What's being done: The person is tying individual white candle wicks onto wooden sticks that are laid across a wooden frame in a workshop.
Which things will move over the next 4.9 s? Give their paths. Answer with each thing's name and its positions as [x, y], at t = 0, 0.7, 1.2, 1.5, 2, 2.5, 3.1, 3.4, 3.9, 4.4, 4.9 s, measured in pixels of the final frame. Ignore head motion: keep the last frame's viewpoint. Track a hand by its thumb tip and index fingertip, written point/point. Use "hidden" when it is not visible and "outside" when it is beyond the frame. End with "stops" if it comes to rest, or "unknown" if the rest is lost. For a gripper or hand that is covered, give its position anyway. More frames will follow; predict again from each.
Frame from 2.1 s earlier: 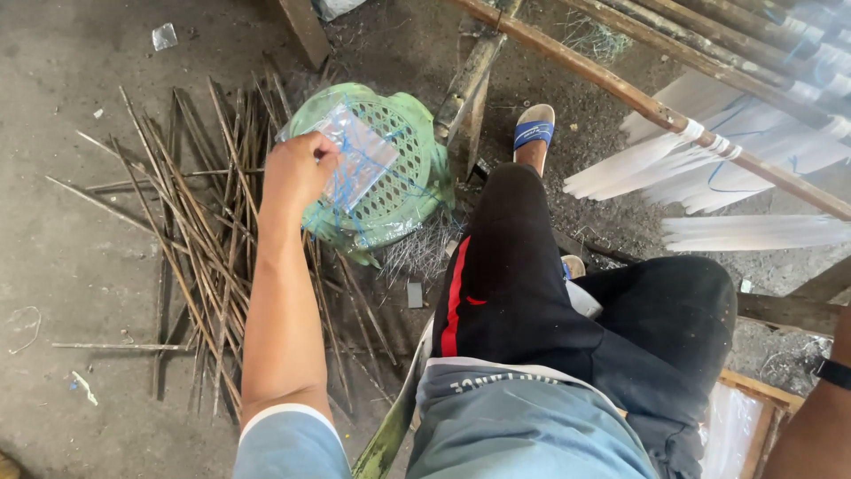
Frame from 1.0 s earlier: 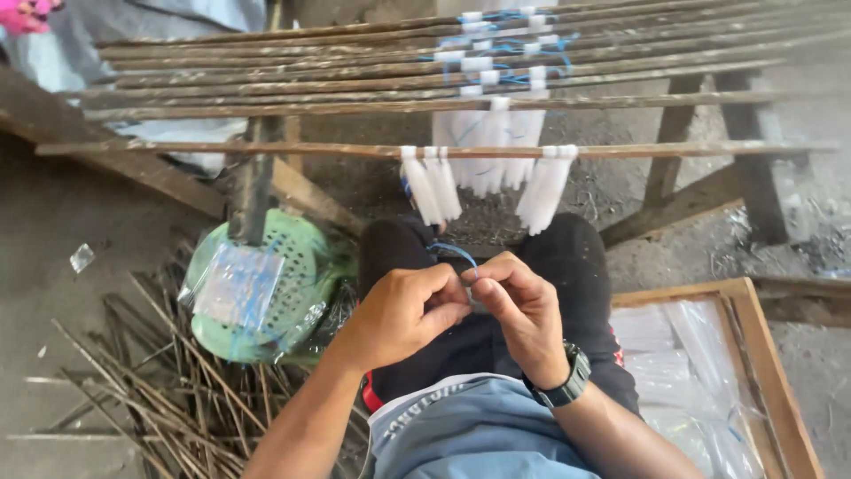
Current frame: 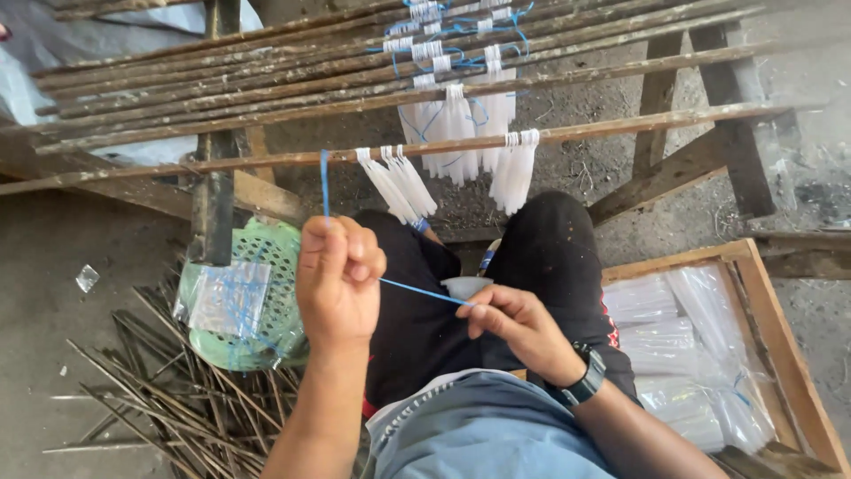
blue plastic string: [399, 285] [451, 303] [444, 310] [479, 297] [455, 228] [479, 231] [464, 269] [477, 263] [476, 273] [482, 281] [484, 286]
left hand: [335, 233]/[337, 234] [487, 325]/[478, 280] [482, 334]/[472, 309] [462, 300]/[460, 309] [452, 220]/[449, 230] [466, 235]/[465, 239] [453, 264]/[455, 272] [457, 264]/[457, 281] [462, 274]/[459, 287] [462, 277]/[459, 290] [475, 290]/[467, 293]
right hand: [472, 309]/[462, 316] [459, 319]/[478, 318] [480, 315]/[480, 318] [504, 294]/[495, 296] [557, 167]/[551, 150] [491, 235]/[493, 230] [496, 268]/[492, 240] [516, 242]/[510, 243] [491, 273]/[485, 272] [501, 282]/[508, 283] [506, 288]/[509, 288]

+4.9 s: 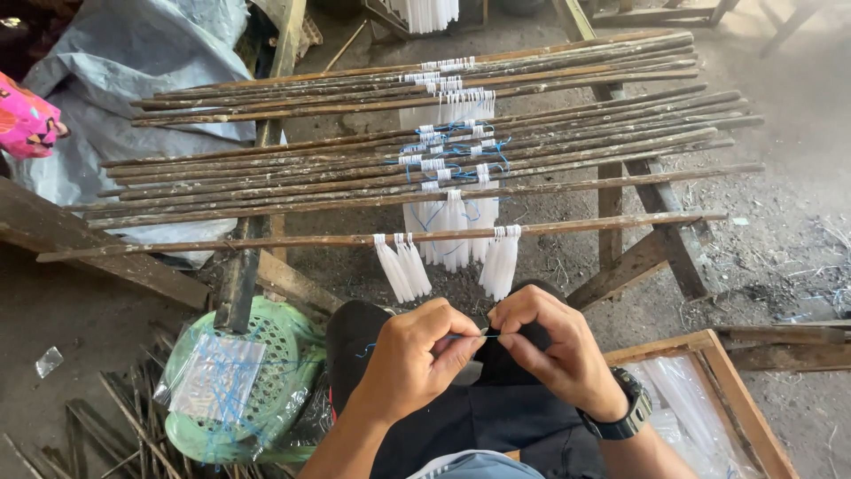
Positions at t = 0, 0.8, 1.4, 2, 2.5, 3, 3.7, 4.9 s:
blue plastic string: [487, 335] [398, 238] [340, 256] [336, 264] [398, 226] [371, 266] [380, 265] [385, 267]
bundle of white candles: [500, 262] [500, 262] [472, 265] [490, 264] [500, 277] [509, 272] stops
left hand: [479, 339]/[472, 342] [424, 219]/[421, 224] [420, 215]/[418, 215] [419, 214]/[418, 215] [423, 216]/[422, 217] [493, 227]/[484, 230] [503, 224]/[491, 231] [506, 238]/[499, 237]
right hand: [504, 335]/[506, 337] [521, 228]/[522, 222] [478, 240]/[508, 238] [506, 231]/[515, 233] [515, 229]/[520, 226] [515, 221]/[528, 226] [514, 222]/[527, 226] [532, 233]/[524, 224]

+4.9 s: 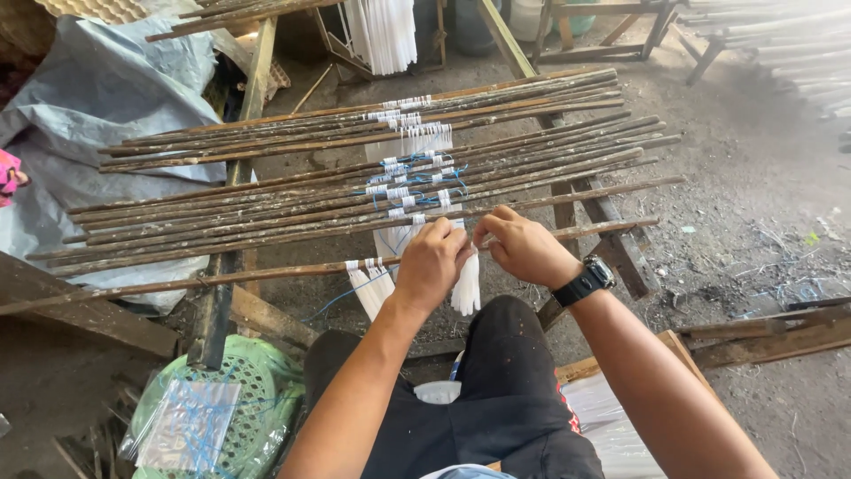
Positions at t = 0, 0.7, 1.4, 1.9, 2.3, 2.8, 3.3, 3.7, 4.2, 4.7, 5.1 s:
blue plastic string: [356, 289] [358, 291] [361, 294] [363, 292] [367, 296] [371, 296] [360, 291] [370, 299] [465, 243] [467, 235] [485, 234]
left hand: [468, 253]/[461, 252] [467, 258]/[460, 250] [464, 253]/[456, 254] [465, 256]/[456, 254] [464, 254]/[457, 253] [465, 256]/[457, 253] [464, 256]/[457, 253] [462, 257]/[455, 253] [462, 258]/[455, 252] [464, 258]/[455, 253] [447, 250]/[439, 251]
right hand: [490, 247]/[483, 239] [477, 239]/[484, 242] [482, 242]/[491, 248] [488, 227]/[492, 235] [473, 236]/[481, 240] [483, 241]/[494, 247] [477, 247]/[481, 245] [468, 242]/[486, 241] [464, 236]/[481, 241] [474, 221]/[487, 233] [502, 203]/[504, 223]

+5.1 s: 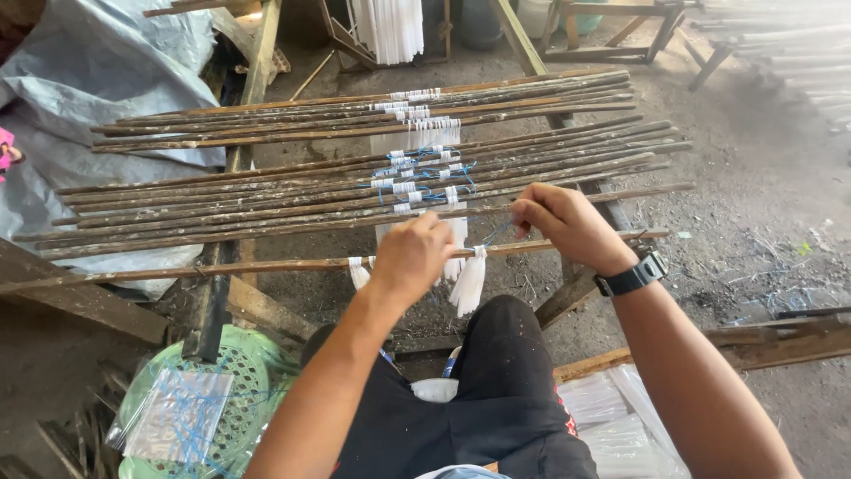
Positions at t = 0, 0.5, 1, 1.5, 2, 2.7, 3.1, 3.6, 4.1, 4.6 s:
blue plastic string: [495, 234] [510, 231] [533, 214] [526, 214] [518, 222] [522, 230] [517, 268] [482, 284] [497, 286] [495, 301]
bundle of white candles: [469, 282] [469, 282] [469, 282] [469, 282] [469, 282] hidden hidden [496, 278] [494, 276] [488, 277]
left hand: [454, 249]/[446, 249] [468, 219]/[463, 222] [533, 220]/[526, 223] [526, 221]/[520, 223] [525, 223]/[523, 225] [533, 231]/[524, 235] [516, 265]/[515, 271] [473, 305]/[471, 305] [487, 315]/[484, 312] [506, 335]/[510, 333]
right hand: [515, 204]/[516, 224] [531, 200]/[535, 222] [541, 200]/[558, 212] [555, 192]/[541, 197] [523, 218]/[526, 217] [527, 222]/[540, 228] [538, 256]/[524, 263] [510, 303]/[520, 315] [499, 311]/[510, 321] [503, 294]/[491, 309]

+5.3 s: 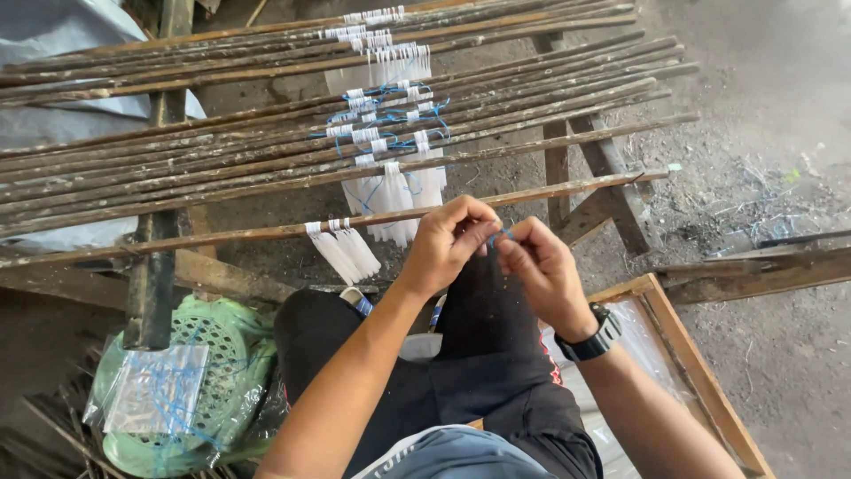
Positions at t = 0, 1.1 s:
blue plastic string: [493, 239] [496, 199]
left hand: [500, 222]/[497, 224] [485, 197]/[488, 211]
right hand: [503, 240]/[502, 251] [499, 201]/[509, 195]

